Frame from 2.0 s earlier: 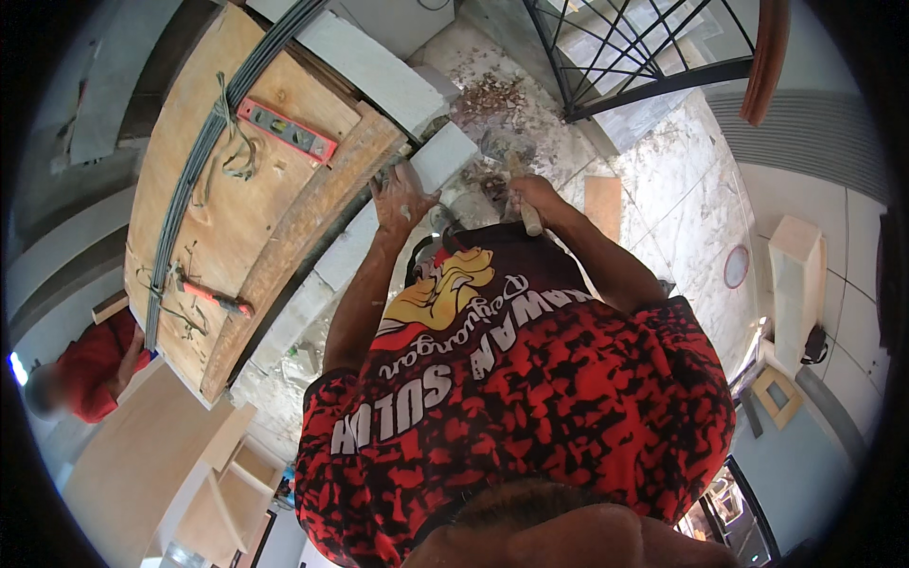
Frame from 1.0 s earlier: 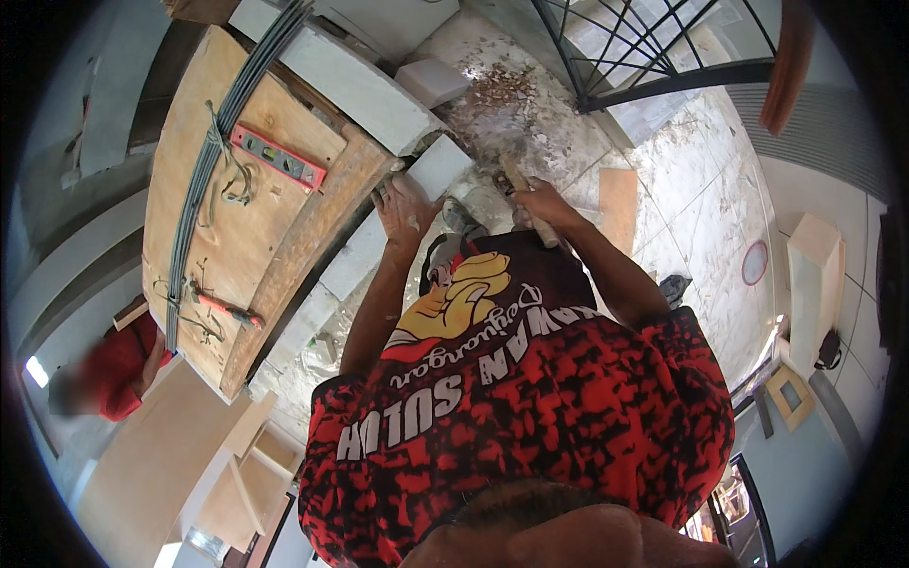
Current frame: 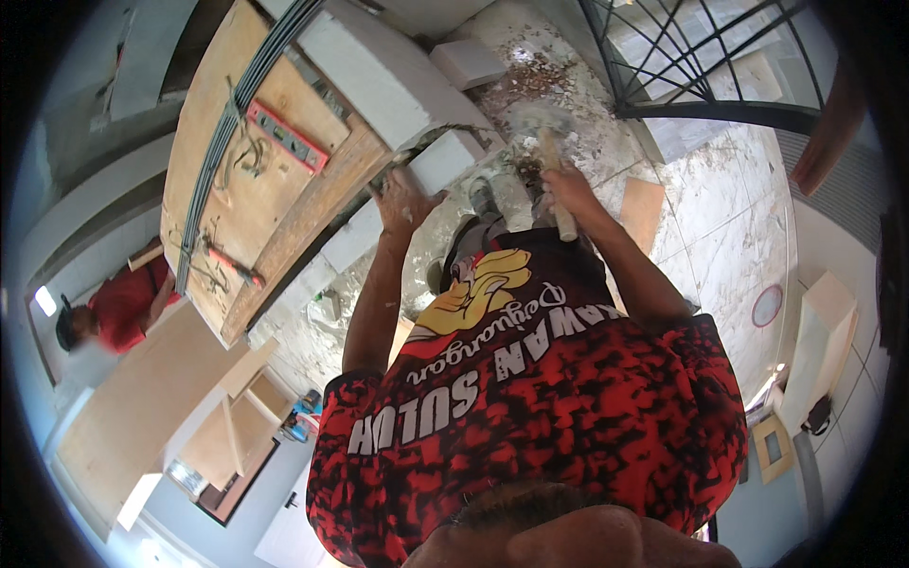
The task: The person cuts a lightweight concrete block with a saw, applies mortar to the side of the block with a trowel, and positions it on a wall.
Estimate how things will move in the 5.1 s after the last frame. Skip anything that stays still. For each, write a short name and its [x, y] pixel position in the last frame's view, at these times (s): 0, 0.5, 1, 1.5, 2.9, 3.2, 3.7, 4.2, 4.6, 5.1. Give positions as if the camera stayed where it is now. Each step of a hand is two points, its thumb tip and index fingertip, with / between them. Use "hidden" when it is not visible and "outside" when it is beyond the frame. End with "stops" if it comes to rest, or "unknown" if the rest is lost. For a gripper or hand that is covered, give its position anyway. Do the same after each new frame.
rubber mallet with wooden handle: [548, 149] [494, 223] [486, 211] [496, 216] [488, 197] [497, 197] [571, 155] [601, 189] [546, 250] [562, 307]
left hand: [443, 191]/[400, 162] [419, 170]/[408, 155] [429, 163]/[423, 161] [437, 176]/[424, 150] [427, 180]/[419, 164] [426, 182]/[421, 172] [401, 182]/[390, 172] [514, 292]/[509, 286] [540, 305]/[537, 301] [554, 363]/[556, 359]
right hand: [544, 173]/[546, 170] [506, 217]/[505, 224] [494, 205]/[494, 210] [505, 237]/[509, 230] [501, 251]/[518, 220] [511, 245]/[525, 210] [589, 207]/[596, 177] [616, 211]/[613, 195] [584, 259]/[566, 240] [604, 318]/[598, 297]

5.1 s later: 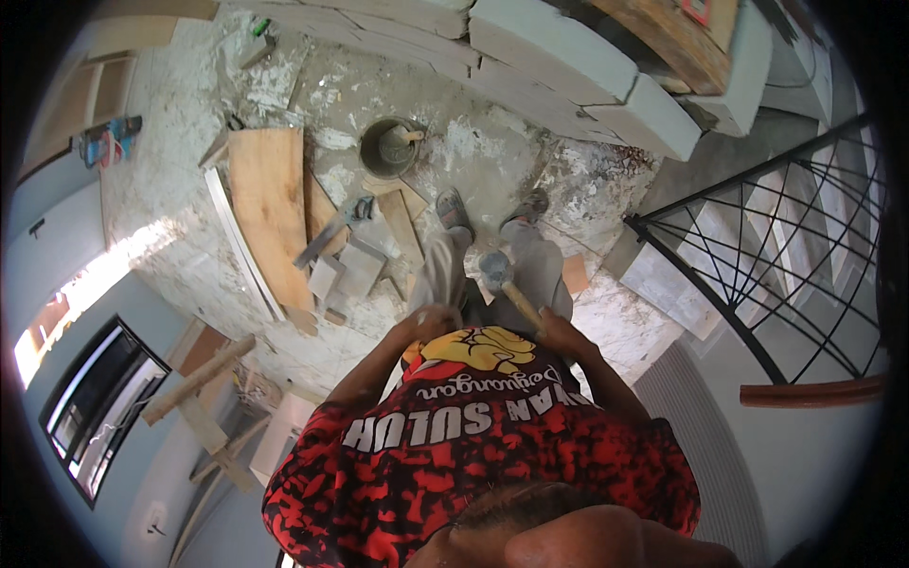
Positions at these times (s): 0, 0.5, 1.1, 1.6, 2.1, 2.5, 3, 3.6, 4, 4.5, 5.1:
rubber mallet with wooden handle: [511, 291] [484, 155] [502, 135] stops
mortar bucket: [388, 148] [388, 148] [393, 136] [431, 108] [459, 121] [455, 117] [448, 135] [451, 148] [457, 143] [463, 142] [456, 146]
trowel with wooden handle: [401, 139] [401, 139] [401, 139] [444, 101] [505, 128] [477, 119] [472, 158] stops
small concrete block chip: hidden hidden hidden hidden hidden hidden hidden [580, 123] [596, 157] [627, 138] [630, 134]
left hand: [457, 331]/[456, 327] [371, 205]/[368, 205] [354, 150]/[361, 144] [396, 104]/[397, 99] [430, 106]/[437, 111] [424, 103]/[428, 100] [417, 110]/[424, 111] [412, 125]/[415, 126] [436, 117]/[434, 120] [449, 117]/[448, 121] [446, 121]/[445, 127]
right hand: [536, 335]/[541, 314] [509, 176]/[508, 165] [434, 127]/[437, 107] [474, 125]/[472, 119] [528, 151]/[529, 135] [496, 137]/[499, 131] [578, 167]/[581, 165] [584, 130]/[586, 122] [586, 156]/[596, 153] [618, 138]/[633, 144] [623, 137]/[631, 139]

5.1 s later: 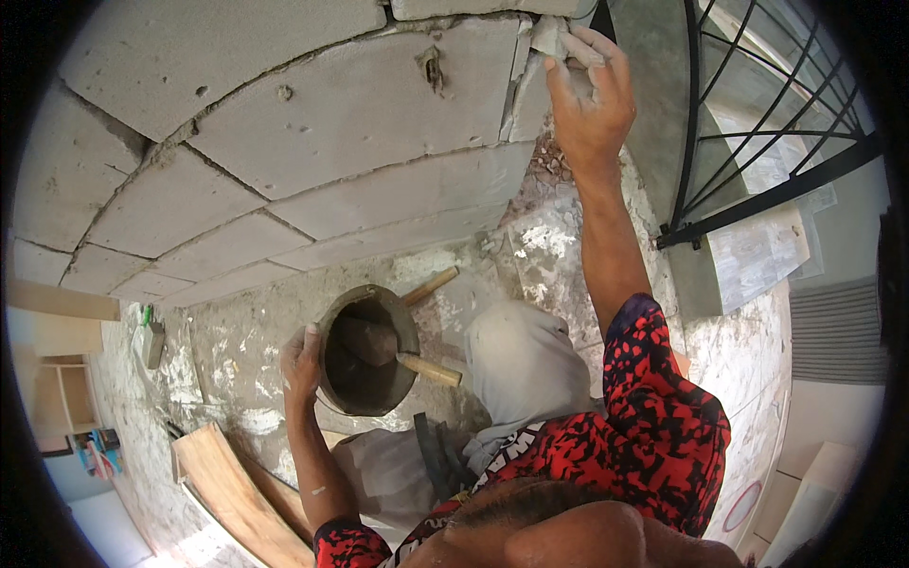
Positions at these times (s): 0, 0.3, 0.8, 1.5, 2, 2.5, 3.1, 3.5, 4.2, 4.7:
small concrete block chip: hidden hidden hidden hidden hidden hidden hidden [522, 220] [531, 237] [568, 47]
right hand: [549, 59]/[561, 38] [554, 60]/[560, 42] [546, 56]/[556, 40] [539, 53]/[555, 40] [549, 51]/[557, 35] [552, 50]/[557, 35] [562, 224]/[569, 217] [531, 235]/[521, 224] [534, 235]/[531, 226] [576, 32]/[577, 26]

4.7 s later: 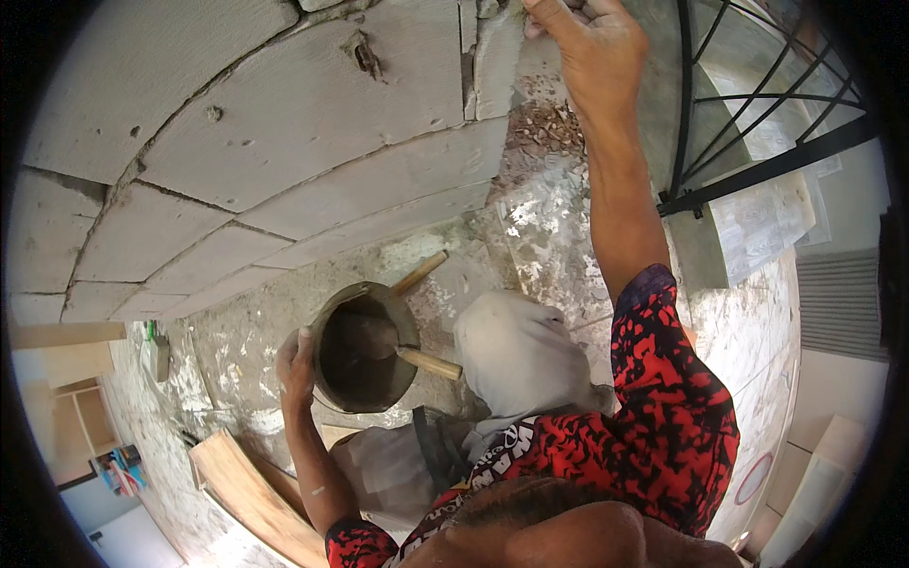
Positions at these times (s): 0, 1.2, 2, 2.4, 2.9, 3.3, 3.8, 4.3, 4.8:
small concrete block chip: hidden hidden hidden [509, 259] [509, 199] [528, 23] hidden hidden hidden
left hand: [304, 329]/[318, 335] [306, 329]/[322, 339] [288, 342]/[303, 348] [294, 340]/[306, 354] [297, 335]/[312, 344] [301, 332]/[316, 342] [306, 332]/[319, 339] stops
right hand: outside [521, 1]/outside [486, 253]/[477, 241] [500, 260]/[507, 246] [506, 206]/[506, 189] [541, 1]/outside outside outside [521, 20]/outside

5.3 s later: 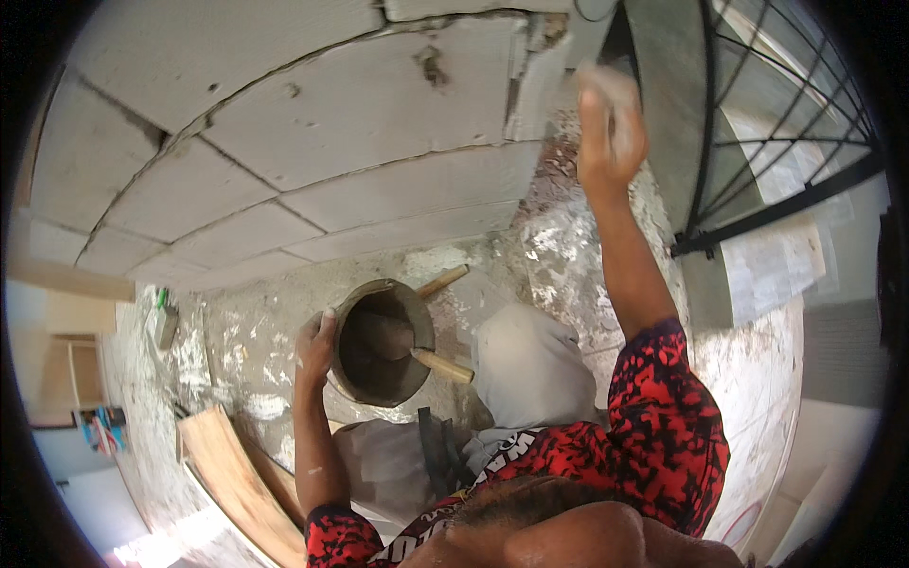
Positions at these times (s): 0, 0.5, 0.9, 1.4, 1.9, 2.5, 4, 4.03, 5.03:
mortar bucket: [381, 342] [366, 322] [344, 305] [337, 315] [352, 312] [363, 310] [402, 296] [403, 298] [379, 314]
trowel with wooden handle: [411, 349] [403, 316] [366, 250] [268, 159] [378, 175] [390, 114] [611, 17] [609, 16] [501, 137]
left hand: [332, 310]/[342, 320] [302, 296]/[328, 302] [272, 303]/[300, 298] [266, 306]/[294, 305] [280, 307]/[305, 316] [289, 303]/[313, 303] [324, 276]/[352, 282] [325, 275]/[354, 282] [302, 300]/[326, 297]
right hand: [572, 103]/[570, 87] [452, 328]/[445, 297] [462, 272]/[451, 238] [349, 209]/[361, 186] [448, 225]/[460, 190] [430, 196]/[447, 163] [707, 99]/[711, 62] [709, 91]/[713, 56] [544, 198]/[528, 195]

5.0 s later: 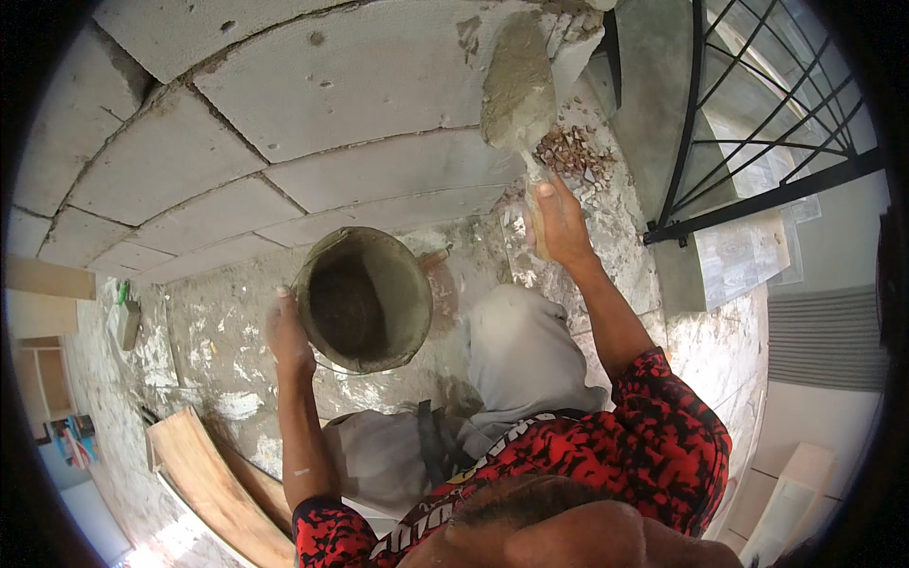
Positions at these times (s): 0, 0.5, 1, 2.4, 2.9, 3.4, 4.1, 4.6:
mortar bucket: [364, 300] [376, 296] [387, 282] [404, 284] [404, 276] [415, 283] [411, 283] [406, 286]
trowel with wooden handle: [520, 114] [533, 75] [713, 119] [636, 124] [583, 67] [582, 146] [538, 221] [548, 182]
left hand: [282, 289]/[305, 284] [293, 279]/[316, 277] [323, 251]/[339, 260] [328, 250]/[348, 263] [334, 257]/[350, 260] [351, 259]/[366, 266] [346, 261]/[362, 266] [339, 266]/[355, 269]
right hand: [546, 178]/[524, 175] [553, 153]/[554, 142] [625, 141]/[641, 105] [606, 187]/[614, 165] [629, 115]/[595, 119] [619, 173]/[595, 184] [557, 230]/[557, 239] [561, 231]/[562, 213]

